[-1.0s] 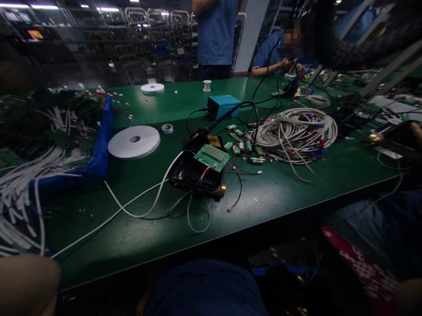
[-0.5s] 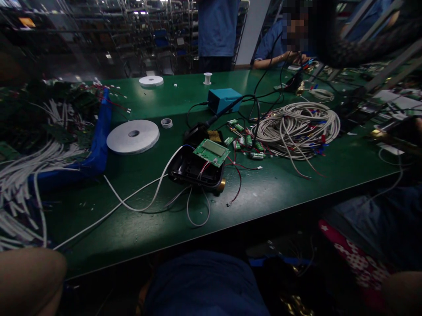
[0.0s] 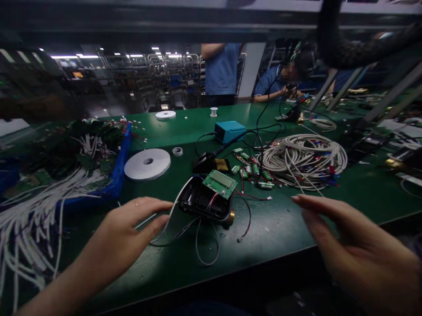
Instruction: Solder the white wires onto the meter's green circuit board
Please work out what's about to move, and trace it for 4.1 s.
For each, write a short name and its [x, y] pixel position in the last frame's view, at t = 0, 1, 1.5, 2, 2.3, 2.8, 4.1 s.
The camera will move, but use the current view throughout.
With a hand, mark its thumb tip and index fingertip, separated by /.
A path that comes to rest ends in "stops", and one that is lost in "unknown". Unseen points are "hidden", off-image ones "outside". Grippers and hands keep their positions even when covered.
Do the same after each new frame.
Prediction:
green circuit board with LCD: [220, 183] [227, 185] [215, 195] [199, 208] [188, 156] [193, 177] [193, 177]
white circuit board cable: [166, 226] [120, 220] [173, 192] [217, 170] [308, 158] hidden [274, 170]
left hand: [166, 218]/[168, 206] [188, 179]/[199, 168] unknown

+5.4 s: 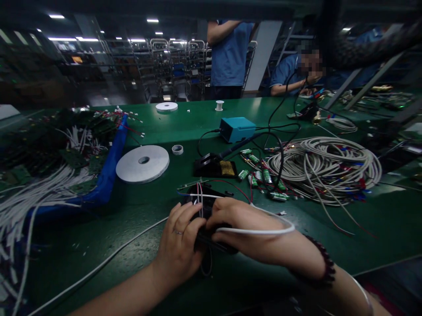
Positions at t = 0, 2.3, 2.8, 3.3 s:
green circuit board with LCD: [194, 185] [197, 163] [198, 165] [206, 168]
white circuit board cable: [290, 226] hidden [215, 242] [223, 250]
left hand: [198, 233]/[204, 222] [186, 166]/[184, 155] [185, 167]/[183, 156] [192, 168]/[189, 157]

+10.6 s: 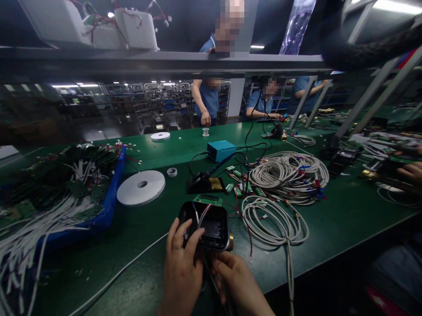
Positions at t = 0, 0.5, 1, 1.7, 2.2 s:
right hand: [208, 255]/[205, 263] [206, 253]/[198, 247] [212, 265]/[197, 240] [208, 244]/[205, 252] [213, 270]/[205, 272]

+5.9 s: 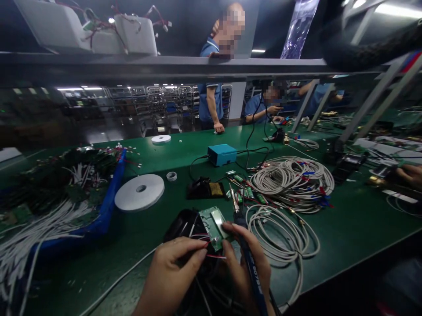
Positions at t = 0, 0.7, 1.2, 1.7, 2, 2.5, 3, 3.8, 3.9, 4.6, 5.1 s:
green circuit board with LCD: [215, 226] [215, 229] [216, 228] [218, 230] [219, 229] [219, 229] [219, 230] [213, 232] [213, 231] [217, 234] [217, 234]
coiled grey cable with red and white wire ends: [282, 235] [285, 235] [283, 230] [274, 225] [272, 225] [270, 224] [270, 224] [274, 230] [275, 228] [269, 225] [269, 225]
dark blue soldering iron: [249, 259] [249, 263] [250, 256] [296, 257] [281, 256] [276, 253] [286, 249] [240, 249] [240, 248] [259, 253] [274, 257]
left hand: [203, 249]/[211, 246] [210, 249]/[212, 258] [205, 245]/[211, 254] [203, 246]/[209, 254] [203, 247]/[208, 254] [203, 248]/[208, 255] [203, 247]/[208, 254] [201, 261]/[206, 268] [202, 255]/[207, 266] stops
right hand: [227, 241]/[230, 226] [227, 247]/[231, 233] [228, 249]/[237, 232] [305, 255]/[290, 251] [273, 255]/[265, 249] [269, 255]/[262, 248] [300, 252]/[287, 248] [223, 246]/[224, 230] [223, 247]/[225, 231] unknown

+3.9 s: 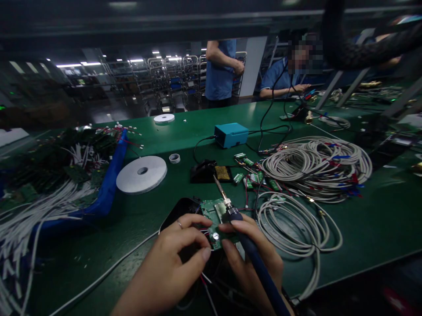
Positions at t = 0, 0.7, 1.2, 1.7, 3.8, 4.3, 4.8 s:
coiled grey cable with red and white wire ends: [297, 226] [289, 222] [289, 222] [288, 222] stops
dark blue soldering iron: [249, 247] [276, 256] [297, 264] [309, 256] hidden [293, 272] [300, 255]

